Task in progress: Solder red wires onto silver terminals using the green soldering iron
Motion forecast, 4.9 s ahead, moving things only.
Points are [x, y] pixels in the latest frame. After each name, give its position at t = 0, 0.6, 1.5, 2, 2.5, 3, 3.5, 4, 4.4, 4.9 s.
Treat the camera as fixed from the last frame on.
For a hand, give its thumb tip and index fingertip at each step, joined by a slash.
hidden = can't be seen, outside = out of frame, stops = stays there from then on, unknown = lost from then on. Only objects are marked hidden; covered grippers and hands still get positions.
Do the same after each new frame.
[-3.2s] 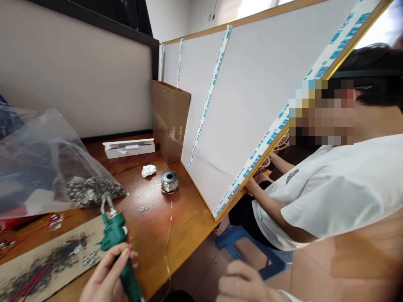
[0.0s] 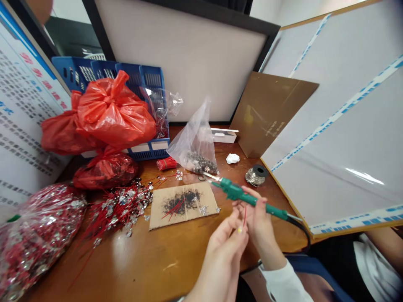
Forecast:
green soldering iron: [237, 193] [246, 176] [227, 189] [230, 196] [229, 197] [228, 194] [227, 194] [231, 192] stops
thin red wire: [245, 216] [184, 201] [186, 202] [187, 202] [186, 202] [186, 202] [186, 202] [186, 198] stops
left hand: [245, 228]/[243, 232] [176, 201]/[177, 206] [179, 203]/[180, 208] [180, 203]/[182, 207] [180, 202]/[182, 207] [181, 203]/[183, 206] [180, 203]/[182, 207] [180, 198]/[181, 202] stops
right hand: [262, 198]/[243, 188] [246, 177]/[247, 174] [230, 189]/[222, 183] [232, 196]/[225, 193] [231, 195]/[224, 192] [227, 189]/[222, 190] [227, 189]/[222, 190] [231, 186]/[225, 186] stops

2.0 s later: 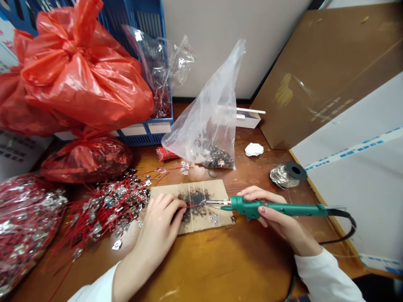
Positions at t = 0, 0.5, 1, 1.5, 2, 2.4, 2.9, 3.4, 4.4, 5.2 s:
green soldering iron: [253, 207] [251, 208] [249, 203] [248, 201] [252, 198] [256, 197] [256, 196] [256, 196] [248, 202] [248, 201]
right hand: [257, 207]/[246, 201] [255, 206]/[244, 199] [250, 196]/[241, 194] [249, 195]/[239, 193] [254, 191]/[244, 189] [257, 190]/[247, 187] [258, 189]/[247, 186] [258, 191]/[247, 187] [250, 195]/[239, 193] [248, 194]/[239, 192]

